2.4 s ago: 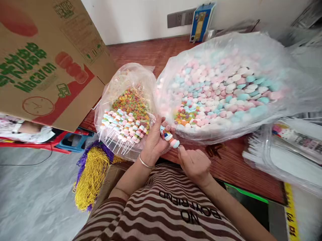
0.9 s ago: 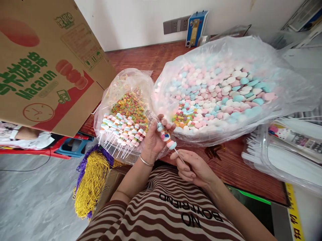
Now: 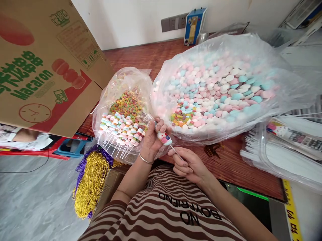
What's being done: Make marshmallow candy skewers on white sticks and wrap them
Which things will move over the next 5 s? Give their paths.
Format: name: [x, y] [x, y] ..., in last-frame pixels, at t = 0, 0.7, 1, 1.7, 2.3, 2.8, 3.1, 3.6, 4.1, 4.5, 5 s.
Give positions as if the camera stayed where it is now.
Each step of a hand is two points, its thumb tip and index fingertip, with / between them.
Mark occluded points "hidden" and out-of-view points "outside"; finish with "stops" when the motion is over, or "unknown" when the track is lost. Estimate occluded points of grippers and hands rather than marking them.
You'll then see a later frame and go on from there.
marshmallow candy skewer: [162, 136] [165, 134] [163, 137] [166, 132] [162, 129] [165, 128] [162, 131] [163, 133] [168, 134] [168, 133] [187, 144]
clear printed candy wrapper: [155, 128] [160, 129] [159, 132] [163, 129] [161, 127] [163, 126] [161, 130] [163, 131] [167, 132] [166, 131] [188, 143]
left hand: [154, 115]/[158, 121] [164, 120]/[168, 123] [154, 114]/[158, 120] [166, 121]/[166, 120] [168, 123]/[171, 125] [183, 138]/[189, 132] [171, 136]/[177, 129] [182, 144]/[185, 138] [179, 148]/[183, 146] [179, 148]/[175, 150] [179, 148]/[181, 153]
right hand: [175, 149]/[169, 155] [175, 145]/[174, 153] [175, 149]/[173, 157] [177, 145]/[177, 151] [176, 146]/[174, 149] [179, 148]/[181, 133] [181, 150]/[185, 140] [180, 153]/[176, 139] [182, 160]/[177, 147] [190, 163]/[182, 160] [219, 164]/[217, 166]

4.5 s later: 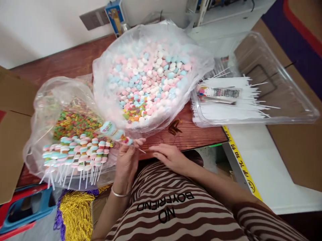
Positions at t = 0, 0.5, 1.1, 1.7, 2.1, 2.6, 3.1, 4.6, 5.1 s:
marshmallow candy skewer: [119, 136] [149, 136] [163, 131] [156, 127] [162, 127] [143, 123] [149, 125] [127, 166] hidden
clear printed candy wrapper: [116, 135] [149, 135] [163, 130] [156, 125] [163, 126] [143, 120] [149, 122] [126, 165] hidden
gold twist tie: hidden hidden [156, 138] [153, 139] [156, 138] [146, 135] [148, 136] [134, 178] hidden
left hand: [135, 145]/[135, 148] [143, 143]/[146, 148] [153, 144]/[155, 140] [153, 136]/[154, 138] [156, 141]/[158, 136] [145, 134]/[150, 135] [150, 137]/[153, 143] [92, 162]/[133, 139] unknown
right hand: [155, 152]/[150, 153] [182, 138]/[182, 141] [159, 135]/[161, 141] [156, 139]/[156, 141] [156, 138]/[157, 140] [153, 139]/[151, 138] [148, 137]/[151, 140] [139, 170]/[141, 175] [136, 159]/[135, 160]

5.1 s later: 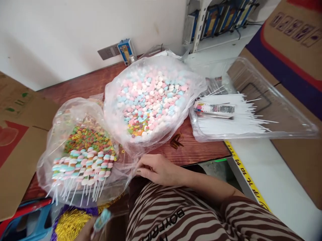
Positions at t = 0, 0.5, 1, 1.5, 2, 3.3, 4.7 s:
clear printed candy wrapper: [215, 108] [202, 106] [202, 107] [147, 150] [142, 158] [142, 158] [123, 162]
right hand: [138, 173]/[136, 174] [205, 107]/[207, 113] [203, 105]/[208, 111] [156, 155]/[159, 151] [151, 154]/[159, 161] [157, 156]/[149, 157] [132, 164]/[128, 160]

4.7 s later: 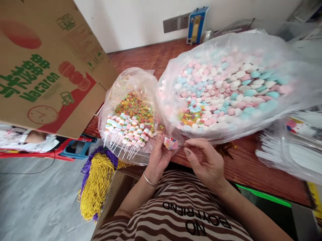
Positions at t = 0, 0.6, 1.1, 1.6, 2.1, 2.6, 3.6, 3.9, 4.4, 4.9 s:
clear printed candy wrapper: [169, 142] [97, 164] [118, 141] [124, 139] [130, 136] [133, 134] [148, 132] [148, 127] [153, 129] [155, 130]
marshmallow candy skewer: hidden hidden [138, 135] [151, 140] [155, 143] [155, 149] [166, 142] [164, 140] stops
left hand: [160, 132]/[162, 134] [90, 159]/[94, 162] [113, 140]/[116, 142] unknown
right hand: [186, 150]/[185, 145] [129, 141]/[127, 141] [161, 129]/[155, 128] [184, 142]/[177, 139] [186, 154]/[180, 148] [179, 164]/[175, 168] [193, 163]/[185, 162] [189, 159]/[183, 165] [186, 161]/[182, 160] [184, 155]/[180, 160]

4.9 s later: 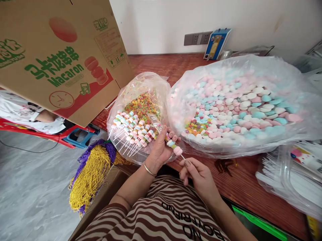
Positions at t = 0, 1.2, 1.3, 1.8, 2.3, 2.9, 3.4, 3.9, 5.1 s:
clear printed candy wrapper: [161, 132] [160, 130] [160, 129] [166, 129] [162, 134] [165, 131] [168, 132] [168, 136] [175, 142]
marshmallow candy skewer: [170, 143] [168, 139] [167, 138] [169, 135] [167, 141] [170, 137] [171, 138] [169, 139] [177, 146]
left hand: [166, 124]/[168, 132] [167, 119]/[166, 124] [168, 119]/[168, 123] [177, 125]/[179, 128] [158, 117]/[165, 121] [170, 119]/[172, 124] [166, 120]/[173, 126] [167, 118]/[166, 121] [191, 155]/[192, 152]
right hand: [185, 161]/[179, 165] [182, 159]/[179, 157] [181, 157]/[178, 158] [181, 151]/[178, 152] [179, 155]/[176, 161] [182, 151]/[180, 146] [181, 151]/[178, 159] [182, 156]/[179, 151] [193, 162]/[189, 160]

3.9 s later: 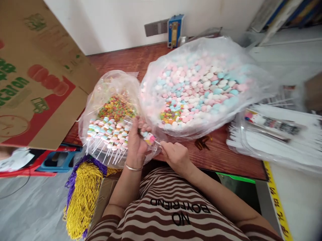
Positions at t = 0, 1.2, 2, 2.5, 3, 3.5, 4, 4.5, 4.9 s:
clear printed candy wrapper: [143, 134] [151, 138] [161, 137] [160, 136] [153, 139] [175, 140] [167, 138] [192, 143] [192, 139]
marshmallow candy skewer: [146, 136] [154, 140] [162, 140] [162, 138] [153, 140] [175, 142] [167, 140] [191, 144] [191, 140]
gold twist tie: hidden hidden hidden hidden hidden [178, 153] [178, 156] [178, 143] [179, 147]
left hand: [138, 117]/[138, 120] [168, 146]/[171, 142] [169, 154]/[170, 150] [174, 154]/[176, 149] [161, 150]/[160, 150] [179, 155]/[180, 153] [174, 152]/[174, 150] [175, 150]/[180, 150] [177, 148]/[180, 147]
right hand: [162, 148]/[160, 145] [171, 152]/[168, 150] [168, 154]/[170, 164] [171, 153]/[169, 158] [188, 150]/[189, 152] [180, 157]/[179, 161] [182, 159]/[183, 162] [178, 150]/[179, 158] [181, 149]/[181, 154]

